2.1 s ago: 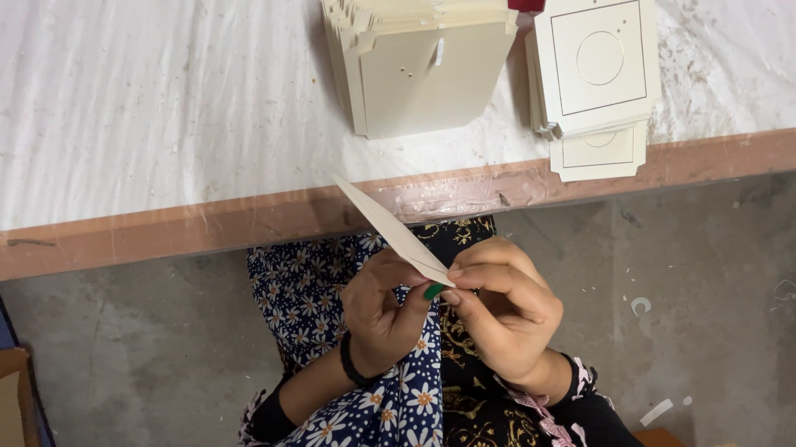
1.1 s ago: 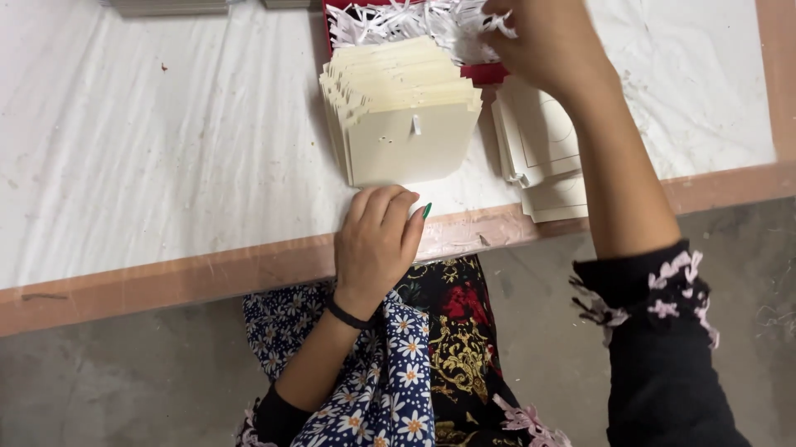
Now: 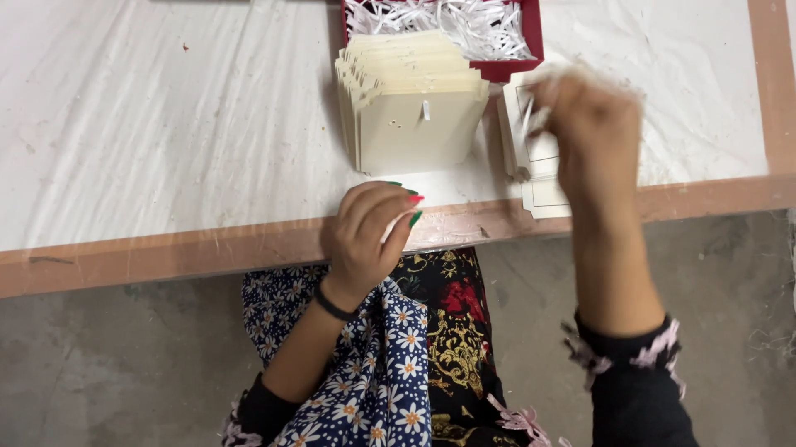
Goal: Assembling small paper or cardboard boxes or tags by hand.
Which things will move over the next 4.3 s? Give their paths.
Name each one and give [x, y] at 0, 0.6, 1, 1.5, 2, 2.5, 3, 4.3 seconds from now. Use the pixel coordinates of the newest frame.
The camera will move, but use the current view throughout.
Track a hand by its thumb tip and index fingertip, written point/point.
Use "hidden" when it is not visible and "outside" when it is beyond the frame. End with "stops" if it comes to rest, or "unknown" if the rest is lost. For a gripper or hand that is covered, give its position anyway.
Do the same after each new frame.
cream printed card tag: [542, 127] [542, 127] [542, 127] [542, 127] [542, 127] [542, 127] [567, 96] [435, 232]
short white ribbon: [527, 118] [472, 211] [439, 269] [417, 291] [412, 282] [594, 49] [591, 27] [427, 260]
left hand: [416, 214]/[412, 200] [457, 292]/[448, 278] [435, 278]/[428, 265] [417, 280]/[406, 243] [404, 272]/[395, 250] [405, 260]/[400, 244] [403, 265]/[401, 260] [408, 258]/[409, 236]
right hand: [553, 86]/[538, 102] [444, 276]/[437, 266] [443, 277]/[442, 256] [416, 292]/[423, 270] [415, 285]/[419, 275] [594, 65]/[600, 54] [590, 33]/[591, 41] [428, 267]/[434, 262]

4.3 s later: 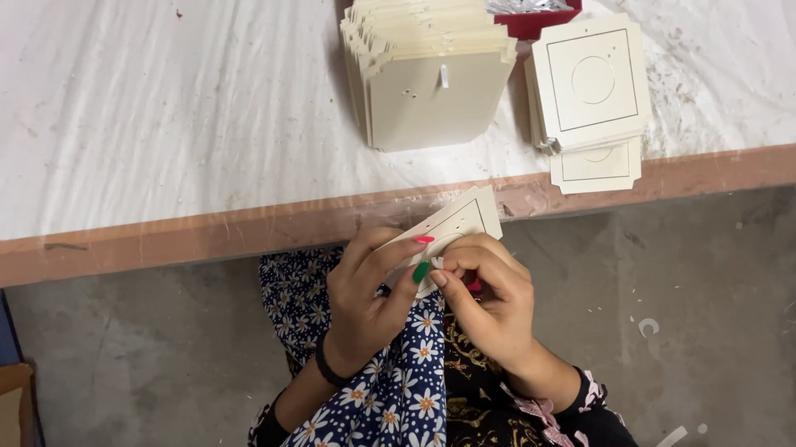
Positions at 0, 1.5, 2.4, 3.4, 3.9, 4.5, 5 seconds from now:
cream printed card tag: [445, 233] [460, 245] [437, 222] [428, 211] [450, 217] [410, 224] [397, 242]
short white ribbon: [437, 263] [456, 262] [460, 266] [427, 283] [432, 275] [435, 286] [450, 213]
left hand: [415, 263]/[417, 240] [420, 270]/[427, 259] [443, 292]/[447, 281] [418, 264]/[409, 262] [411, 271]/[407, 260] [424, 282]/[411, 277] [430, 287]/[420, 280]
right hand: [438, 271]/[444, 266] [461, 274]/[465, 268] [466, 276]/[468, 266] [432, 299]/[432, 277] [448, 279]/[447, 273] [434, 302]/[445, 283] [450, 298]/[458, 287]

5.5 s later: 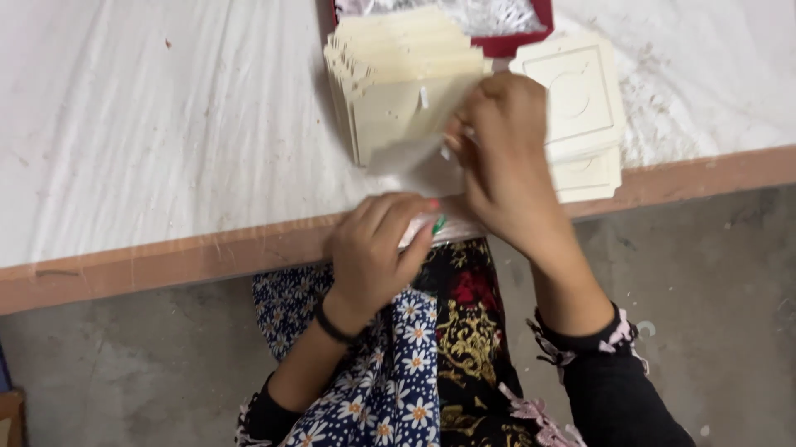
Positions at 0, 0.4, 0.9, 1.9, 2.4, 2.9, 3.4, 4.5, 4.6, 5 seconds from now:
short white ribbon: [445, 153] [431, 101] stops
short white ribbon: hidden hidden hidden hidden hidden hidden outside [451, 259] [442, 270] [436, 276]
left hand: [428, 226]/[427, 206] [429, 197]/[421, 159] [412, 190]/[415, 169] [407, 195]/[405, 169] [409, 196]/[405, 171] [409, 198]/[408, 175] [407, 192]/[405, 169] [441, 286]/[455, 277] [449, 300]/[451, 287] [446, 289]/[442, 266]
right hand: [455, 127]/[461, 120] [472, 50]/[494, 13] [486, 12]/outside [530, 7]/[538, 17] [538, 3]/outside [534, 11]/[531, 3] outside [462, 247]/[457, 249] [450, 262]/[449, 260] [440, 275]/[450, 265]

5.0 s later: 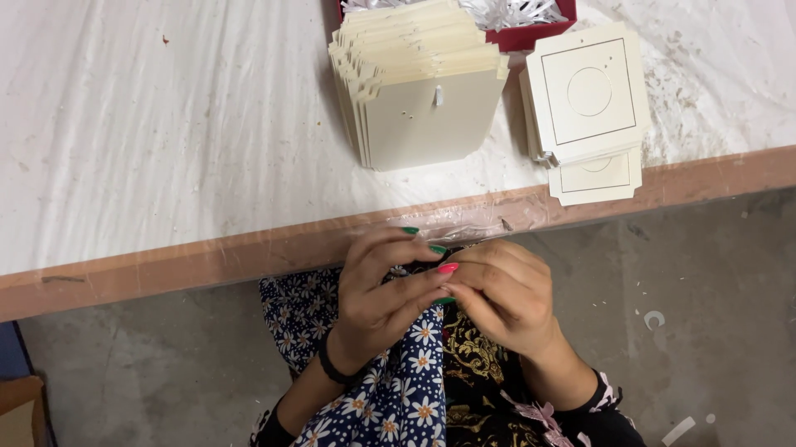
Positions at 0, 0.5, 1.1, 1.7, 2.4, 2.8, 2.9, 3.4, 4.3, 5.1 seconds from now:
cream printed card tag: [588, 92] [588, 92] [588, 92] [610, 135] [452, 248] [455, 245] [455, 242] [450, 257] [470, 256] [419, 216]
short white ribbon: [440, 281] [432, 289] [594, 45] [700, 104] [453, 269] [441, 274] [442, 281] [459, 271] [469, 271] [458, 282]
left hand: [450, 295]/[446, 272] [426, 296]/[434, 284] [351, 261]/[364, 235] [372, 265]/[382, 248] [417, 265]/[426, 239] [431, 278]/[431, 256] [437, 279]/[432, 260] [425, 277]/[408, 248] [427, 283]/[439, 284] [457, 323]/[447, 283]
right hand: [444, 281]/[454, 271] [433, 293]/[434, 280] [608, 53]/[615, 57] [699, 106]/[696, 110] [458, 277]/[462, 268] [443, 277]/[450, 265] [440, 280]/[447, 268] [465, 277]/[463, 271] [476, 274]/[473, 274] [466, 286]/[468, 277]

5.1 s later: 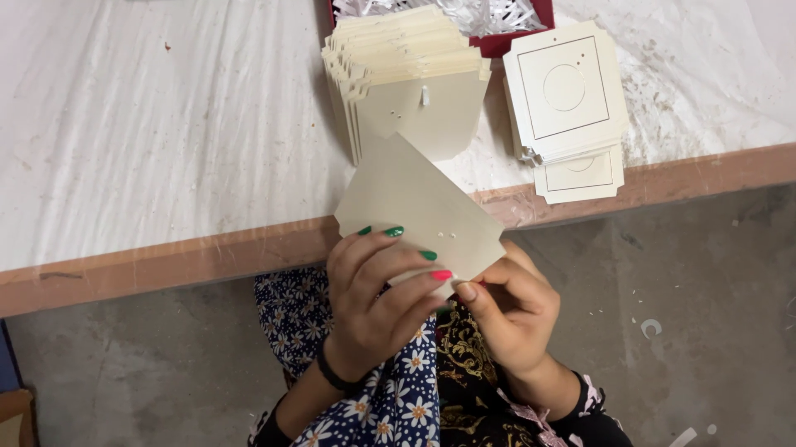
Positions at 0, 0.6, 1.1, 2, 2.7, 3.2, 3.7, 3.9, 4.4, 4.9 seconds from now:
cream printed card tag: [417, 217] [426, 225] [450, 239] [427, 240] [427, 251] [432, 252] [441, 240] [448, 239] [457, 232] [430, 208]
short white ribbon: [455, 281] [432, 295] [447, 286] [444, 296] [431, 278] [433, 274] [449, 253] [447, 253] [450, 255] [453, 261]
left hand: [454, 321]/[445, 281] [423, 275]/[413, 272] [406, 283]/[407, 271] [422, 278]/[414, 267] [415, 273]/[418, 270] [424, 270]/[427, 265] [438, 286]/[413, 252] [425, 271]/[417, 251] [440, 283]/[436, 269] [435, 284]/[442, 276]
right hand: [463, 284]/[464, 276] [430, 316]/[440, 287] [454, 289]/[456, 282] [432, 310]/[439, 283] [447, 279]/[434, 275] [441, 276]/[434, 274] [457, 255]/[450, 254] [455, 257]/[452, 256] [459, 256]/[457, 257] [466, 261]/[460, 257]

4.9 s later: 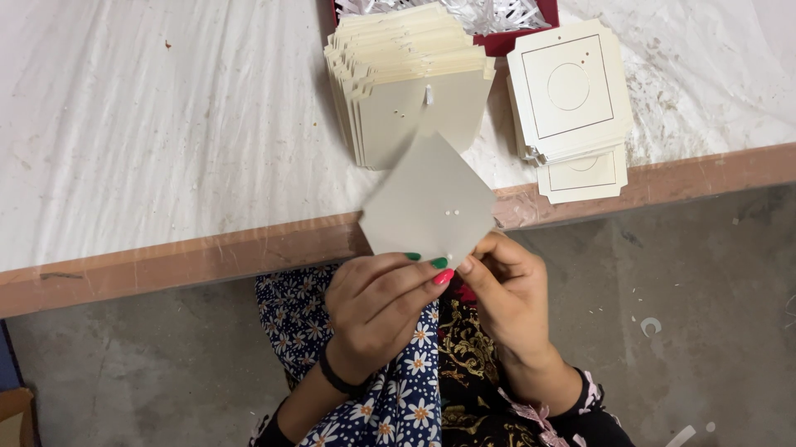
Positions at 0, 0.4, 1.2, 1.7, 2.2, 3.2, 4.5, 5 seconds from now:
cream printed card tag: [428, 205] [411, 202] [406, 237] [433, 224] [414, 224] [457, 156] [447, 132] [447, 132]
short white ribbon: [450, 258] [451, 261] [422, 271] [428, 273] [433, 284] hidden [451, 109] [451, 109]
left hand: [432, 282]/[438, 274] [452, 286]/[442, 265] [404, 262]/[397, 259] [409, 263]/[413, 257] [425, 278]/[409, 272] [455, 245]/[453, 235] [464, 211]/[464, 164] [437, 209]/[448, 182]
right hand: [464, 258]/[457, 255] [463, 263]/[458, 255] [432, 285]/[430, 268] [439, 269]/[436, 269] [428, 308]/[437, 279] [476, 150]/[483, 134] [552, 10]/outside outside

